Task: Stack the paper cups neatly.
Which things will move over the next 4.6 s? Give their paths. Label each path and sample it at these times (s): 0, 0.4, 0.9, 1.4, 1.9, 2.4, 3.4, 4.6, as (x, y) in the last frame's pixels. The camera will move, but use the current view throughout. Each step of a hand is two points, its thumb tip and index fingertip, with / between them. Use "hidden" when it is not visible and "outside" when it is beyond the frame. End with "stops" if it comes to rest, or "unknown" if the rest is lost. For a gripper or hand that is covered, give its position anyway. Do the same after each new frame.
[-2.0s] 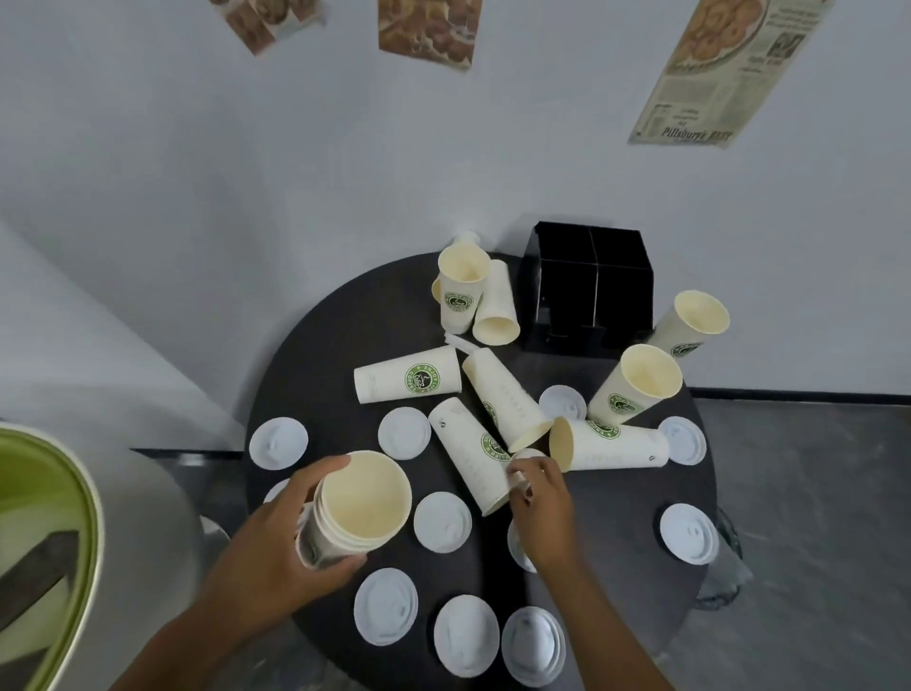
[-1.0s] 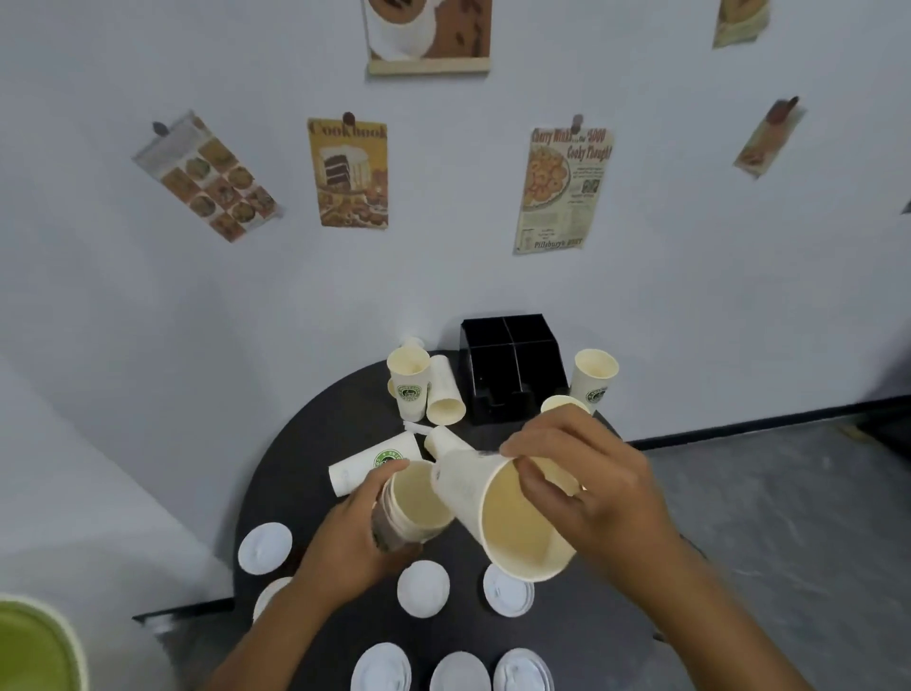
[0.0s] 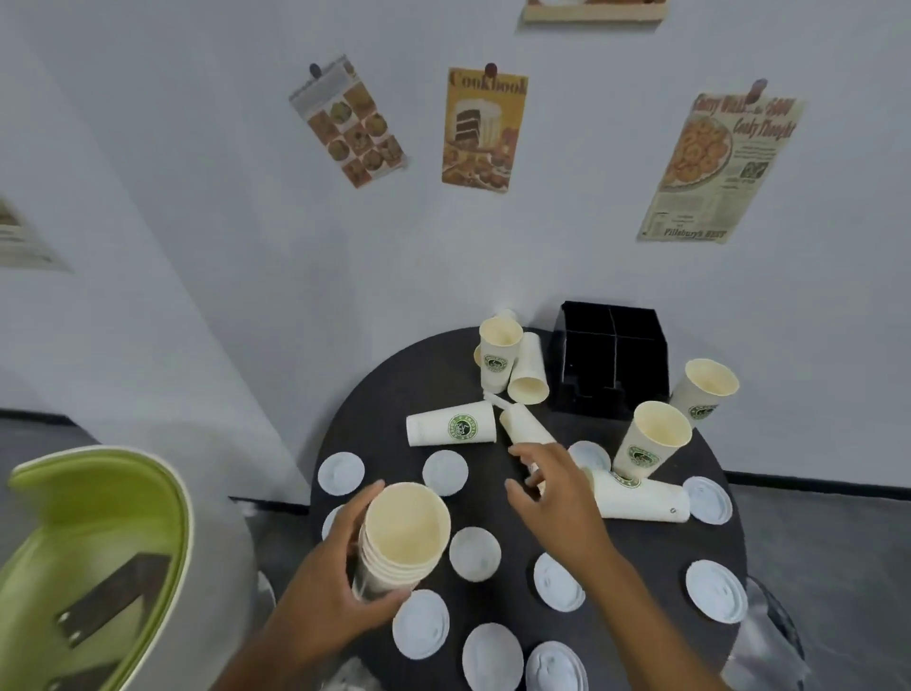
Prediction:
stack of paper cups: (400, 539) (361, 449) (371, 397) (369, 378) (417, 389) (507, 458) (500, 438) (383, 423)
white paper cup with green logo: (451, 425) (451, 425) (449, 416) (431, 312) (442, 342) hidden hidden hidden
white paper cup with green logo: (649, 442) (649, 442) (649, 442) (649, 442) (649, 442) (649, 442) (626, 347) hidden
white paper cup with green logo: (525, 429) (525, 429) (525, 429) (525, 429) (525, 429) (525, 429) (525, 429) (484, 464)
left hand: (416, 601)/(387, 487) (367, 495)/(354, 411) (369, 435)/(371, 364) (369, 413)/(369, 344) (436, 427)/(427, 342) (508, 513)/(498, 408) (507, 492)/(488, 389) (383, 469)/(376, 386)
right hand: (508, 483)/(509, 453) (474, 436)/(476, 409) (468, 412)/(471, 402) (462, 333)/(454, 318) (460, 373)/(457, 339) (638, 473)/(654, 443) (660, 387)/(664, 377) (507, 509)/(497, 480)

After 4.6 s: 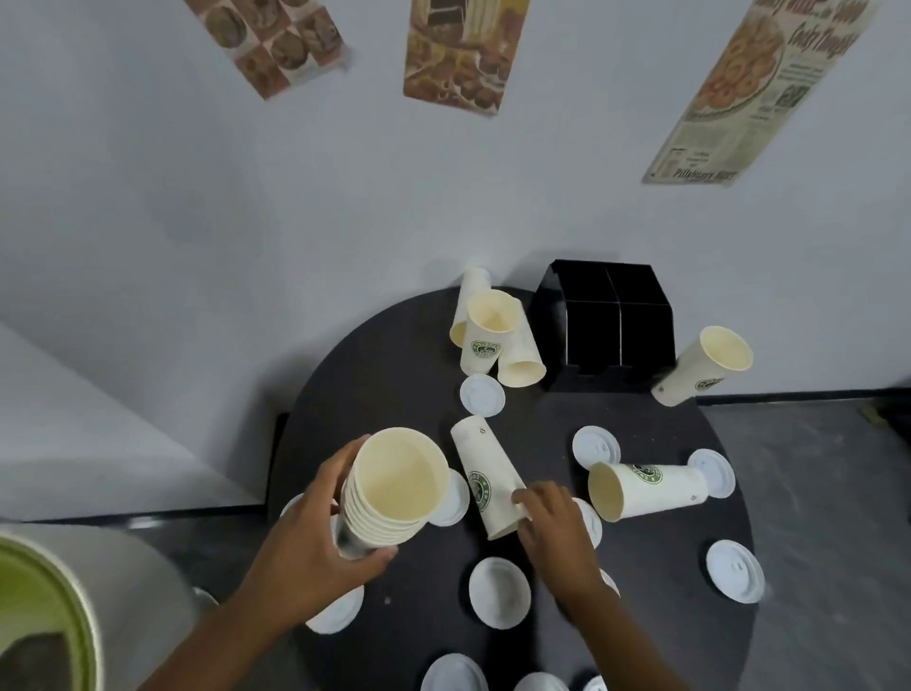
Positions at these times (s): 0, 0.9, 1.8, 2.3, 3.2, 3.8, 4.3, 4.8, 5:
stack of paper cups: (389, 492) (505, 505) (622, 650) (611, 576) (684, 548) (737, 521) (715, 535) (691, 549) (646, 565)
white paper cup with green logo: (490, 476) (690, 608) hidden hidden hidden hidden hidden hidden hidden
white paper cup with green logo: (646, 489) (646, 489) (646, 489) (661, 493) (823, 412) hidden hidden hidden hidden
white paper cup with green logo: (703, 365) (703, 365) (703, 365) (703, 365) (703, 365) (703, 365) (702, 364) (758, 353) (769, 409)
left hand: (398, 555)/(371, 441) (513, 558)/(515, 444) outside/(606, 596) (626, 643)/(582, 527) (706, 597)/(664, 520) (753, 577)/(725, 498) unknown
right hand: (530, 533)/(516, 502) (800, 535)/(774, 517) (783, 622)/(780, 555) (686, 574)/(634, 532) outside (886, 468)/(890, 423) (743, 377)/(730, 362) (865, 385)/(892, 384) outside

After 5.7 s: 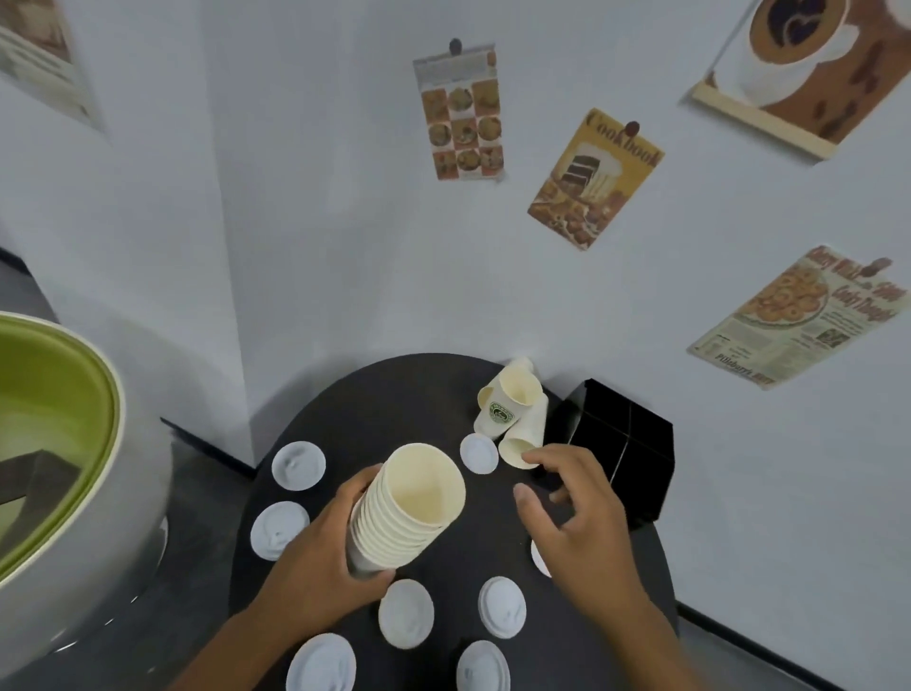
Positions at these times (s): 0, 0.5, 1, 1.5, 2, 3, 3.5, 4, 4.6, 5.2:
stack of paper cups: (404, 509) (401, 491) (399, 476) (358, 493) (429, 593) (300, 550) (239, 439) (243, 385) (397, 356) (415, 335)
white paper cup with green logo: (507, 400) (507, 400) (513, 364) (474, 437) hidden hidden hidden hidden hidden hidden
right hand: (517, 492)/(519, 464) (518, 410)/(510, 384) (529, 380)/(527, 370) (517, 478)/(521, 458) (414, 669)/(519, 497) (255, 602)/(357, 467) (309, 539)/(371, 466) (474, 487)/(502, 476) (513, 484)/(526, 449) (538, 446)/(543, 417)

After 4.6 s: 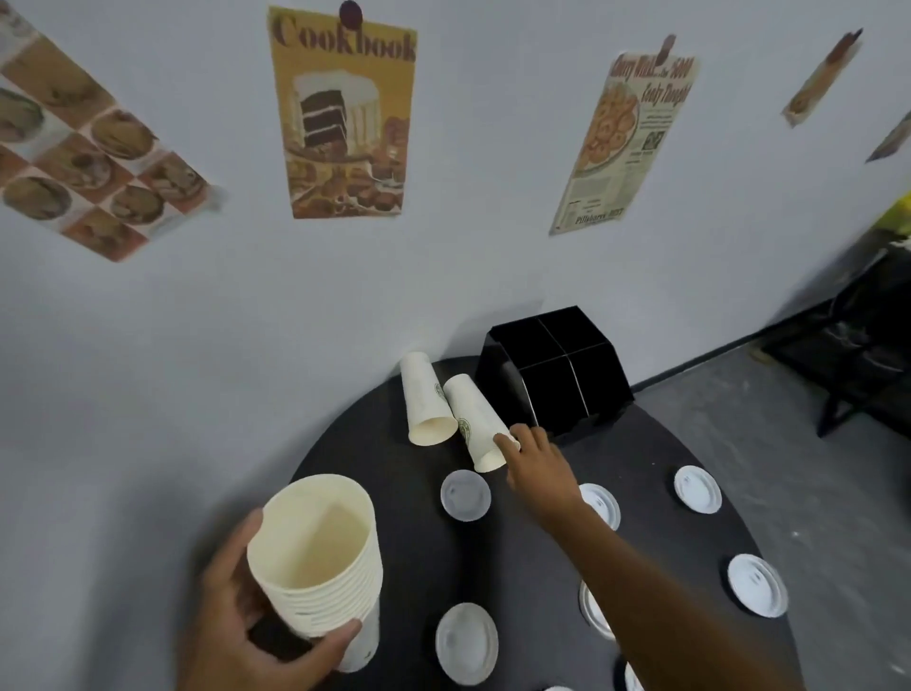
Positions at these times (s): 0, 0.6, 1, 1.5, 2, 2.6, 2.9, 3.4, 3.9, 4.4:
stack of paper cups: (322, 567) (310, 502) (396, 511) (491, 664) (355, 649) (284, 491) (295, 468) (451, 531) outside outside
white paper cup with green logo: (480, 423) (481, 437) (564, 433) (606, 611) hidden hidden hidden hidden hidden hidden
white paper cup with green logo: (426, 399) (426, 399) (426, 399) (426, 399) (426, 399) (418, 396) (423, 403) (669, 469) outside hidden
left hand: (353, 661)/(295, 522) (334, 580)/(290, 460) (415, 588)/(375, 461) outside/(464, 569) outside/(294, 577) (308, 576)/(232, 466) (313, 544)/(244, 435) (461, 601)/(424, 471) outside outside
right hand: (525, 502)/(506, 459) (515, 447)/(499, 419) (640, 397)/(618, 384) (650, 543)/(610, 516) (492, 504)/(484, 459) (444, 440)/(429, 413) (442, 396)/(438, 387) (780, 472)/(770, 428) unknown

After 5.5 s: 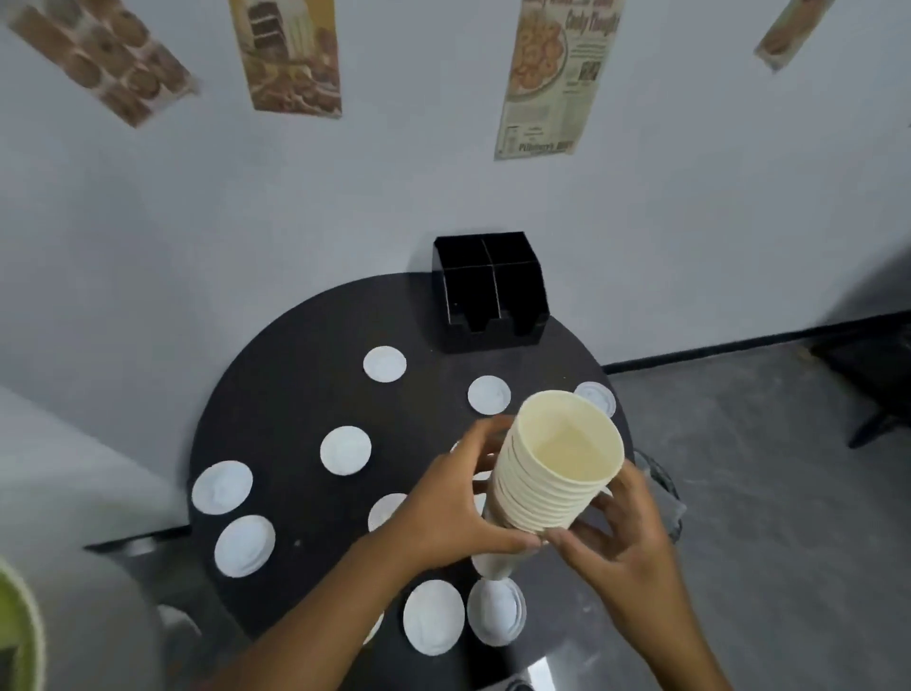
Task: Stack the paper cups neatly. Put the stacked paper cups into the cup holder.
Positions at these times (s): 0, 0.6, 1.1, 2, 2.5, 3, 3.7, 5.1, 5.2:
stack of paper cups: (548, 473) (587, 400) (567, 240) (543, 225) (528, 251) (526, 253) stops
left hand: (540, 538)/(524, 420) (608, 446)/(564, 348) (587, 261)/(546, 187) (554, 237)/(526, 181) (540, 263)/(514, 212) (539, 270)/(514, 217) (549, 324)/(495, 278) (645, 483)/(608, 436) (644, 486)/(609, 441)
right hand: (546, 541)/(581, 452) (604, 448)/(623, 367) (591, 257)/(604, 193) (559, 229)/(578, 169) (543, 258)/(555, 207) (541, 266)/(557, 208) (584, 322)/(592, 267) (649, 474)/(650, 430) (649, 469)/(650, 422)

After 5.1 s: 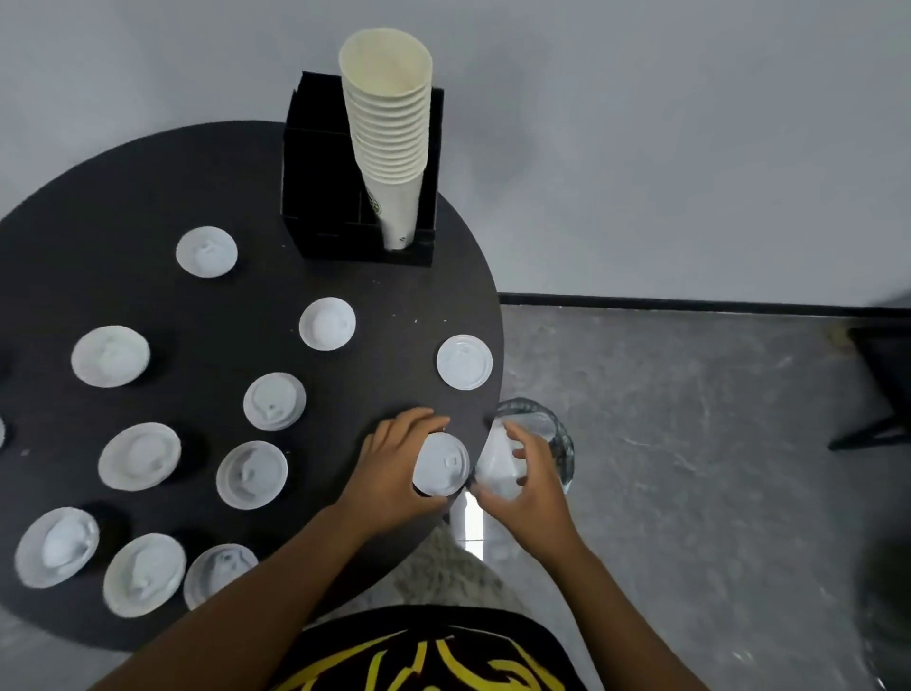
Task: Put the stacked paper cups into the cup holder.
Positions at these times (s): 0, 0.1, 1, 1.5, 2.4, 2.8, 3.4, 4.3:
white plastic cup lid: (440, 464) (445, 463) (357, 410) (260, 461) outside outside (31, 628) outside
white plastic cup lid: (464, 362) (464, 362) (453, 368) (324, 422) (60, 592) (101, 581) hidden hidden
white plastic cup lid: (221, 573) (221, 573) (221, 573) (221, 573) (221, 573) (221, 573) (218, 586) (136, 580)
left hand: (454, 495)/(446, 419) (456, 495)/(450, 423) (386, 446)/(348, 382) (330, 480)/(281, 395) (18, 595)/(20, 555) (53, 594)/(67, 570) (61, 615)/(78, 582) (14, 558)/(37, 515)
right hand: (468, 483)/(504, 425) (474, 476)/(506, 416) (437, 390)/(456, 335) (328, 469)/(299, 382) (48, 652)/(10, 560) (79, 652)/(102, 527) (183, 651)/(212, 549) (73, 636)/(117, 549)

